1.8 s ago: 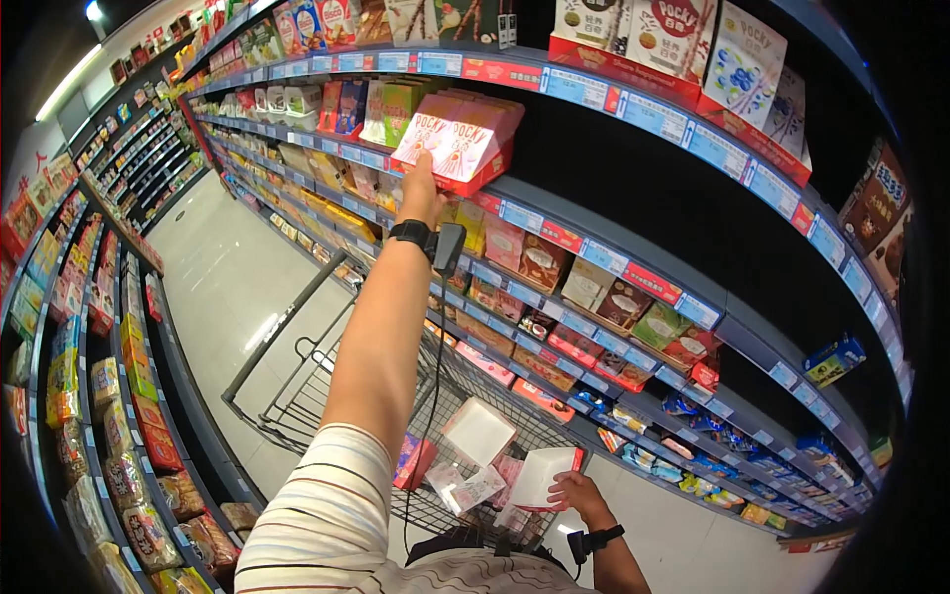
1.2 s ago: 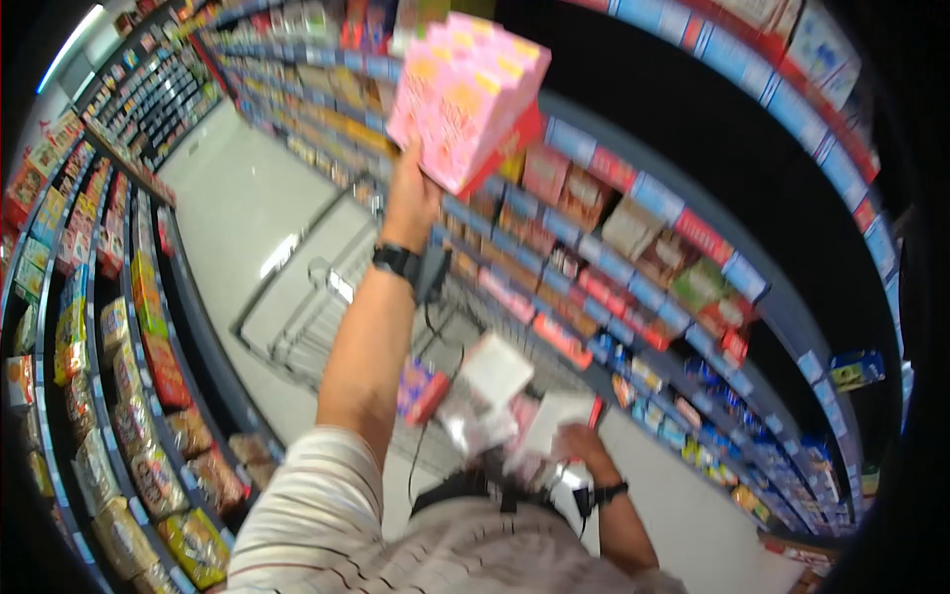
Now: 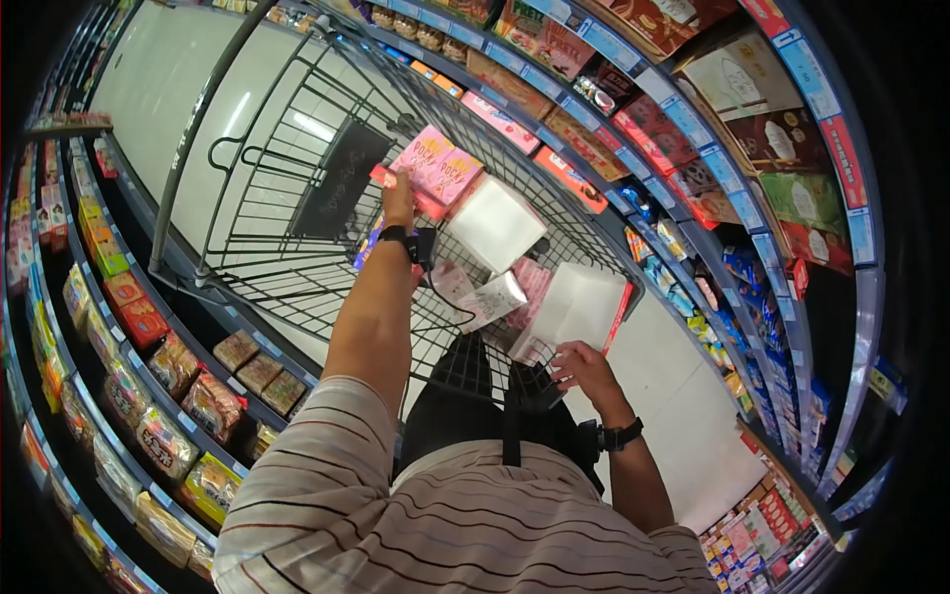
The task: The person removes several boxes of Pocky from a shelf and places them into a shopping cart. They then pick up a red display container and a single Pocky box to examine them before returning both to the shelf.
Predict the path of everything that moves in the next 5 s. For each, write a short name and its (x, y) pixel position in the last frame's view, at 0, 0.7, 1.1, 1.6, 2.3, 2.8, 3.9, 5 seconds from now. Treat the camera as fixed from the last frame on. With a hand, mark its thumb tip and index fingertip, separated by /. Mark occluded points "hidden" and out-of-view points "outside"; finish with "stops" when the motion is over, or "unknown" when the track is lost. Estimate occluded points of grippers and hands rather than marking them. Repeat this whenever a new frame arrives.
red tray of pink Pocky boxes: (430, 169) (438, 187) stops
empty red display tray with white interior: (579, 312) (582, 311) (580, 312) (698, 375) (791, 470) (828, 420) (840, 358) (884, 367)
left hand: (408, 169)/(410, 182) (440, 229)/(443, 229) (479, 335)/(476, 327) (603, 500)/(592, 471) (769, 531)/(774, 494) (800, 499)/(804, 447) (838, 490)/(851, 411) unknown
right hand: (566, 353)/(556, 352) (603, 357)/(606, 343) (596, 365)/(600, 358) (696, 454)/(699, 451) (750, 533)/(754, 533) (789, 503)/(804, 501) (830, 452)/(832, 444) (851, 479)/(851, 453)

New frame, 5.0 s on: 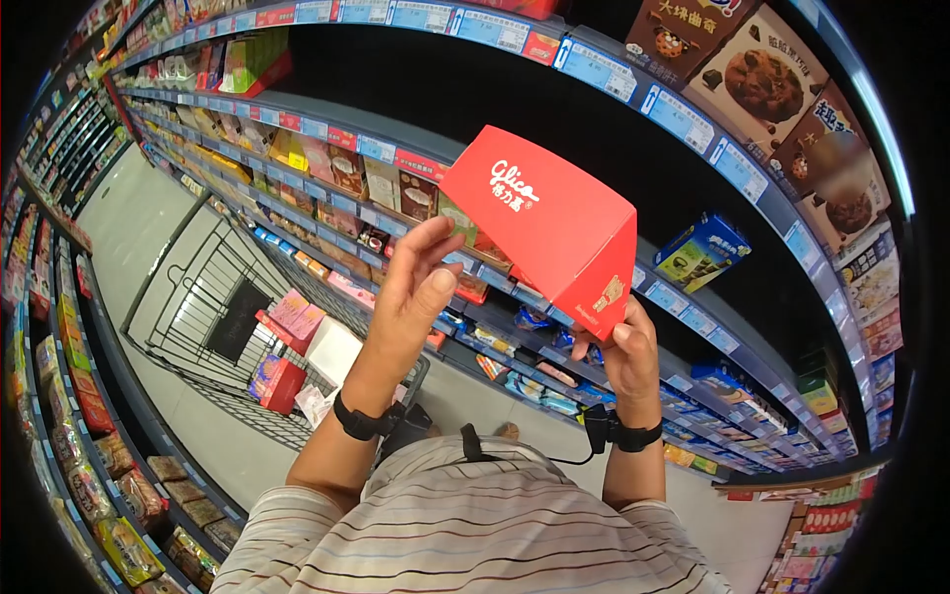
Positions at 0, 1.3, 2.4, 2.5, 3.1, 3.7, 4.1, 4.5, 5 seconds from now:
empty red display tray with white interior: (546, 223) (517, 124) (504, 134) stops
white Pocky box: (371, 431) (371, 431) (371, 431) (371, 431) (371, 431) (371, 431) (376, 420) (366, 416) (355, 407)
left hand: (446, 270)/(444, 220) (480, 109)/(470, 109) (447, 117)/(434, 102) (432, 126)/(419, 109) (337, 373)/(329, 374) (355, 417)/(345, 421) (366, 432)/(361, 433) (359, 426)/(352, 423) (348, 415)/(344, 421)
right hand: (622, 326)/(598, 312) (590, 214)/(598, 182) (542, 191)/(547, 164) (550, 193)/(554, 164) (470, 327)/(462, 323) (478, 356)/(473, 355) (458, 349)/(455, 348) (450, 355)/(448, 353) (449, 358)/(445, 354)

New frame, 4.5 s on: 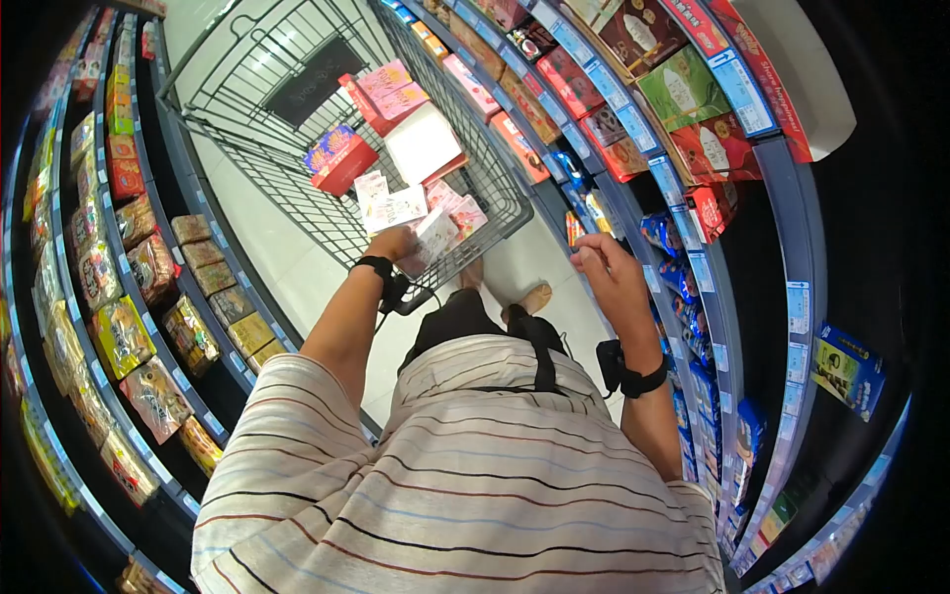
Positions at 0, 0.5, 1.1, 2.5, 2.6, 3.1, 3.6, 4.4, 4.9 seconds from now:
white Pocky box: (429, 238) (425, 246) (592, 255) (778, 324) (782, 323) (850, 259) (867, 237) (859, 172) (859, 162)
wire shopping cart: (356, 137) (356, 137) (356, 137) (356, 137) (356, 137) (356, 137) (356, 137) (355, 126) (357, 115)
left hand: (416, 247)/(409, 238) (412, 243)/(403, 245) (554, 252)/(562, 233) (699, 237)/(697, 199) (728, 221)/(723, 180) (746, 201)/(738, 170) (825, 168)/(801, 133) (472, 284)/(471, 253) (462, 264)/(463, 246)
right hand: (585, 254)/(580, 245) (585, 261)/(580, 248) (623, 258)/(609, 242) (817, 271)/(791, 228) (805, 263)/(779, 228) (786, 288)/(779, 222) (825, 258)/(802, 221) (850, 237)/(833, 211) (844, 224)/(833, 202)

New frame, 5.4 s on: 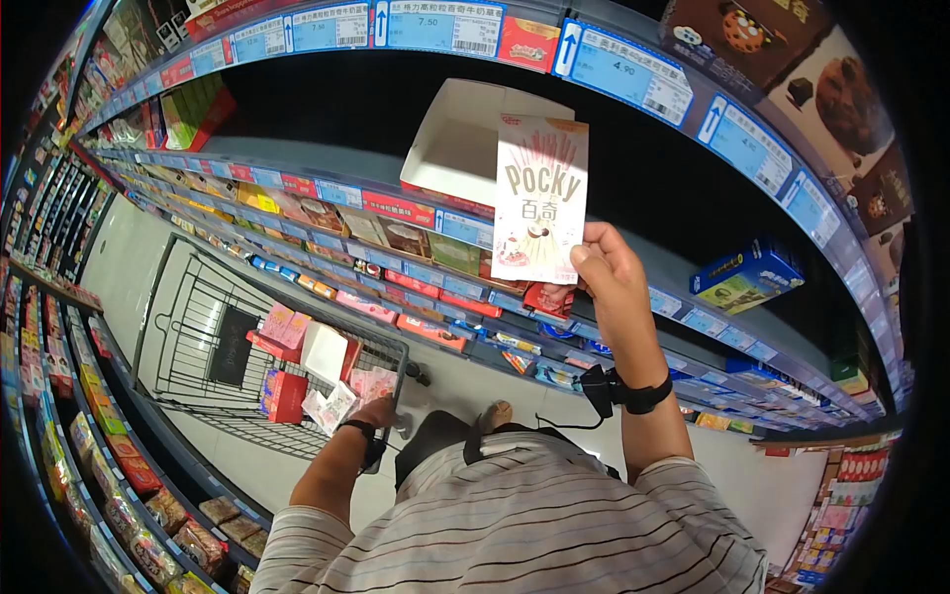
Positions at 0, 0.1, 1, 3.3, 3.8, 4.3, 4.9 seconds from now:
white Pocky box: (540, 199) (545, 194) (518, 147) hidden (474, 97) (467, 107) (465, 97)
wire shopping cart: (273, 361) (266, 354) (244, 328) (230, 330) stops
left hand: (405, 421)/(390, 401) (392, 410)/(383, 391) (359, 373)/(354, 364) unknown
right hand: (575, 245)/(563, 236) (579, 246)/(567, 237) (545, 188)/(540, 183) unknown

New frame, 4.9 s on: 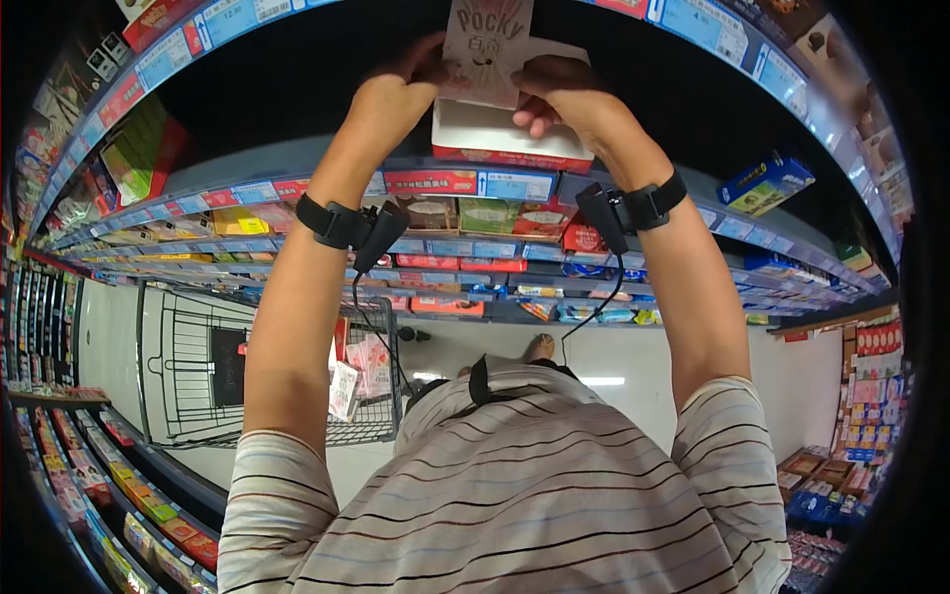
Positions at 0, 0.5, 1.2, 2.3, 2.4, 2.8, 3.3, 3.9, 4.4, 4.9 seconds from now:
white Pocky box: (485, 49) (482, 79) (518, 108) (525, 134) (516, 142) (472, 240) (452, 267) (457, 267) (454, 276) (453, 284)
left hand: (445, 75)/(446, 41) (448, 65)/(436, 52) (529, 132)/(524, 89) (464, 192)/(465, 160) (460, 193)/(456, 157) (422, 208)/(394, 154) (348, 249)/(405, 212) (363, 252)/(406, 218) (357, 263)/(407, 235) (369, 273)/(411, 239)
right hand: (516, 76)/(514, 87) (528, 92)/(516, 85) (565, 61)/(500, 82) (597, 125)/(495, 129) (587, 135)/(493, 138) (501, 257)/(480, 266) (524, 284)/(498, 252) (536, 280)/(507, 255) (529, 284)/(504, 267) (524, 283)/(502, 271)

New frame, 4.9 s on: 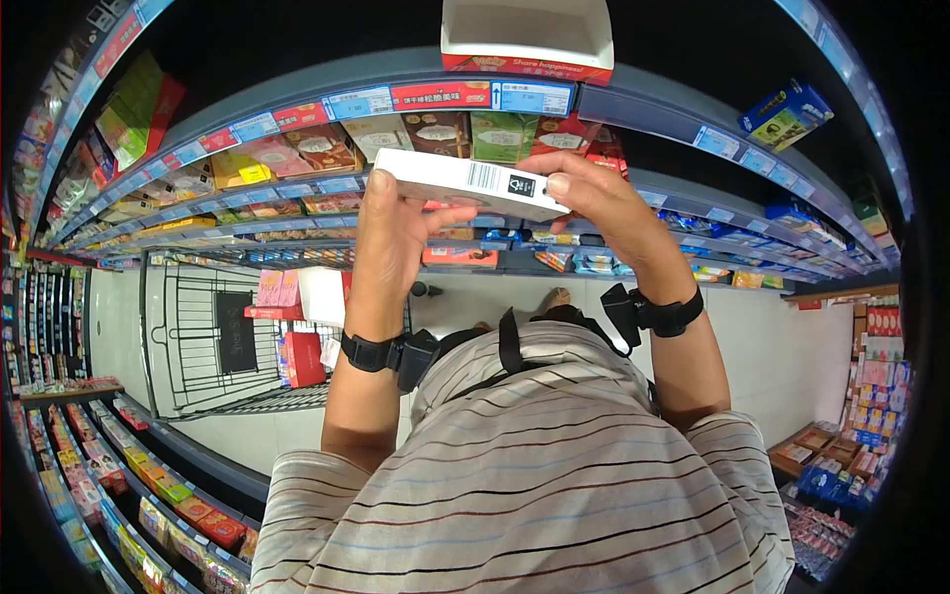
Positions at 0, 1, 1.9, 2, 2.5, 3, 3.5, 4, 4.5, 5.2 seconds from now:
white Pocky box: (471, 184) (492, 184) (498, 175) (499, 174) (499, 170) (479, 174) (408, 188) (356, 194) (347, 191) (333, 194)
left hand: (374, 169)/(422, 144) (416, 163)/(452, 146) (424, 148)/(457, 137) (424, 148)/(457, 136) (423, 142)/(460, 133) (396, 153)/(438, 143) (326, 184)/(374, 160) (280, 204)/(325, 174) unknown
right hand: (551, 177)/(524, 175) (562, 176)/(563, 134) (566, 170)/(566, 131) (568, 170)/(566, 131) (566, 167)/(565, 129) (545, 165)/(539, 127) (468, 166)/(463, 132) (404, 162)/(405, 127) (388, 158)/(400, 119) (374, 159)/(386, 116)

